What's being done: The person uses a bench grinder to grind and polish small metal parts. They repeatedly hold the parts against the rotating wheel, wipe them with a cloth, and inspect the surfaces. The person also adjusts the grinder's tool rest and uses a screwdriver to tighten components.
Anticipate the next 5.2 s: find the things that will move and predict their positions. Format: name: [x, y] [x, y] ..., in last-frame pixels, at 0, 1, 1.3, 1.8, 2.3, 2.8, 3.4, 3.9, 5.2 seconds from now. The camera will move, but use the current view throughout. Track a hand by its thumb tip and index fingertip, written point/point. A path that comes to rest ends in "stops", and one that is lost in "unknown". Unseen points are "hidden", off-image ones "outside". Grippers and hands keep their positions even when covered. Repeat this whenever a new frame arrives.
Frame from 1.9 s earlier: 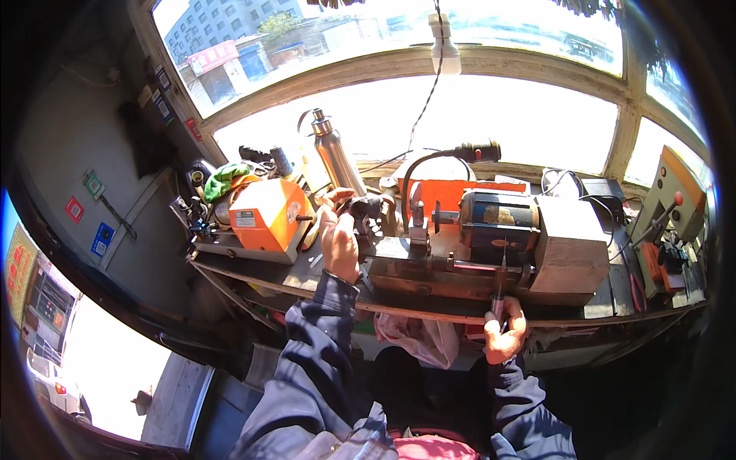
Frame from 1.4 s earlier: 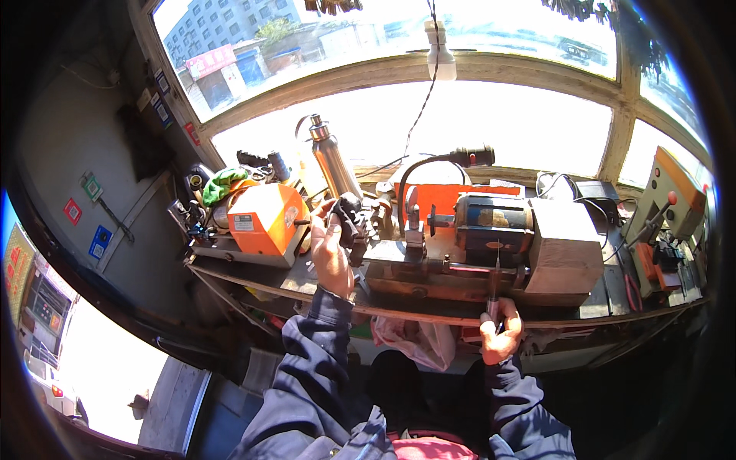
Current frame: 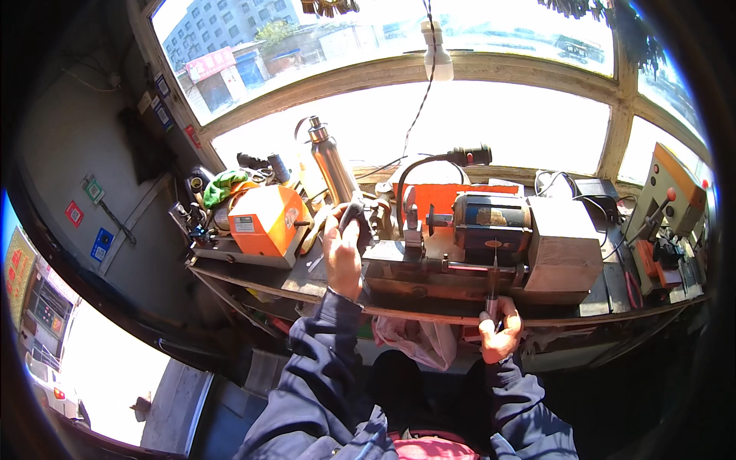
metal clamp knob with disc-shaped wing: [354, 219] [343, 210] [354, 214] [338, 210] [350, 215] [315, 219] [349, 212] [309, 198] [307, 226]
left hand: [352, 225]/[355, 212] [327, 215]/[337, 205] [342, 218]/[347, 208] [321, 217]/[332, 205] [349, 216]/[354, 213] [310, 214]/[312, 207] [352, 217]/[351, 213] [310, 195]/[307, 190] [310, 225]/[309, 216]

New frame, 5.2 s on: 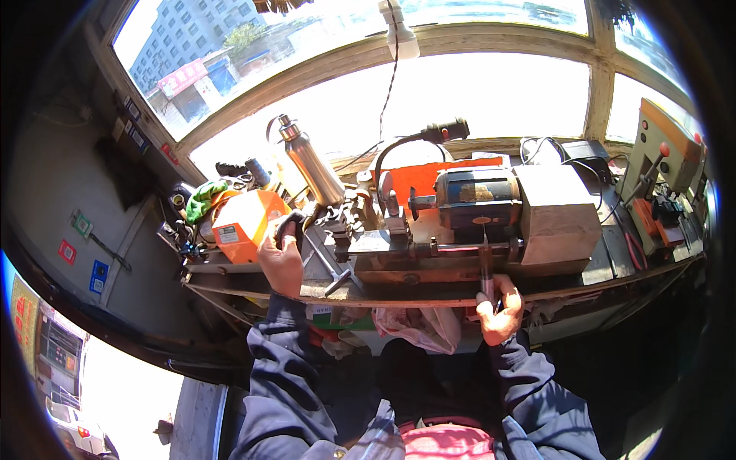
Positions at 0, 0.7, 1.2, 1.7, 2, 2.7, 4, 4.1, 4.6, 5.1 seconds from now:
metal clamp knob with disc-shaped wing: [289, 228] [318, 240] [319, 247] [336, 308] [426, 333] hidden hidden hidden hidden hidden
syringe of amber oil: [488, 275] [488, 276] [488, 276] [477, 275] [457, 329] [566, 332] [604, 241] [604, 240] [605, 253] [605, 253]
left hand: [291, 226]/[290, 217] [313, 242]/[324, 230] [314, 249]/[325, 236] [329, 304]/[334, 296] [428, 336]/[423, 327] [445, 368]/[451, 359] [411, 377]/[414, 369] [411, 377]/[413, 369] [401, 366]/[405, 360] [325, 305]/[323, 298]
right hand: [480, 299]/[489, 280] [482, 299]/[490, 281] [481, 299]/[489, 282] [470, 300]/[481, 280] [449, 350]/[461, 325] [543, 342]/[551, 339] [593, 246]/[612, 232] [593, 246]/[612, 232] [616, 268]/[627, 259] [569, 311]/[569, 326]

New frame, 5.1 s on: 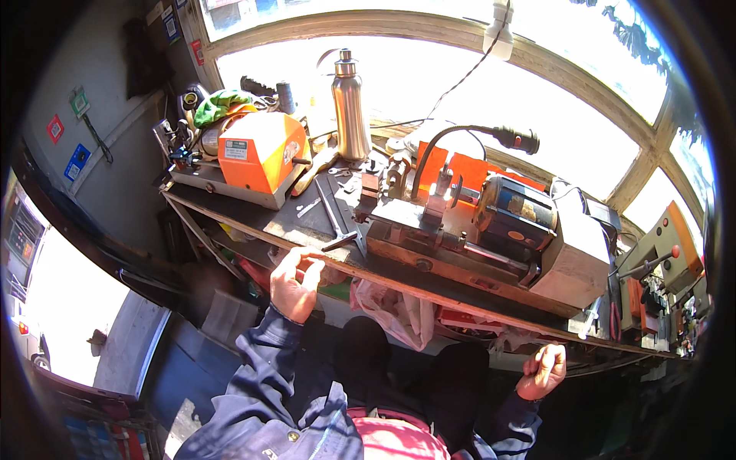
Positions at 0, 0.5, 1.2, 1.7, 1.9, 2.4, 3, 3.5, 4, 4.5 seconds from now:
metal clamp knob with disc-shaped wing: hidden [495, 351] [405, 280] [303, 199] [307, 154] [322, 124] [355, 129] [355, 134] [350, 136] [344, 139]
left hand: [317, 262]/[318, 253] [395, 337]/[398, 327] [403, 358]/[405, 354] [305, 196]/[308, 195] [305, 148]/[308, 147] [327, 116]/[327, 119] [363, 124]/[360, 130] [360, 130]/[362, 129] [354, 134]/[357, 123] [348, 135]/[347, 120]
right hand: [550, 349]/[544, 363] [523, 333]/[499, 326] [413, 367]/[423, 330] [491, 327]/[503, 310] [485, 324]/[495, 314] [478, 328]/[485, 318] [484, 329]/[488, 319] [482, 328]/[487, 319] stops

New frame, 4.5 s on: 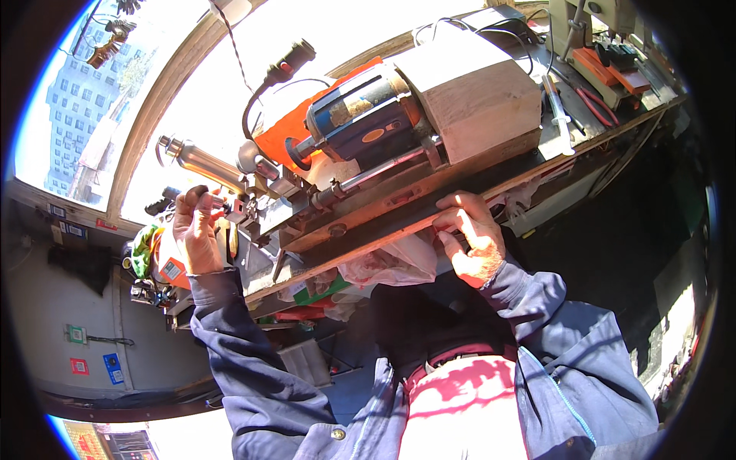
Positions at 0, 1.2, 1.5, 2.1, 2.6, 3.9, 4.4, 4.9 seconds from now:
left hand: [204, 198]/[196, 189] [207, 203]/[213, 185] [213, 200]/[212, 180] [206, 205]/[220, 187] [207, 204]/[218, 184] [209, 204]/[216, 182] [211, 207]/[220, 190] [209, 207]/[214, 186]

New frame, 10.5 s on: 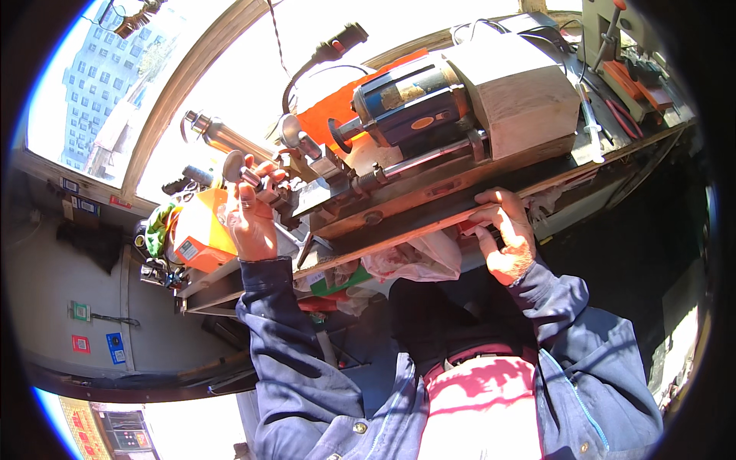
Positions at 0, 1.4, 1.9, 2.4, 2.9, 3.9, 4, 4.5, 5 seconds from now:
left hand: [238, 188]/[248, 166] [251, 180]/[245, 165] [243, 182]/[243, 167] [244, 182]/[249, 165] [245, 183]/[249, 166] [258, 176]/[256, 161] [259, 175]/[258, 161] [254, 176]/[253, 166] [248, 180]/[250, 164]

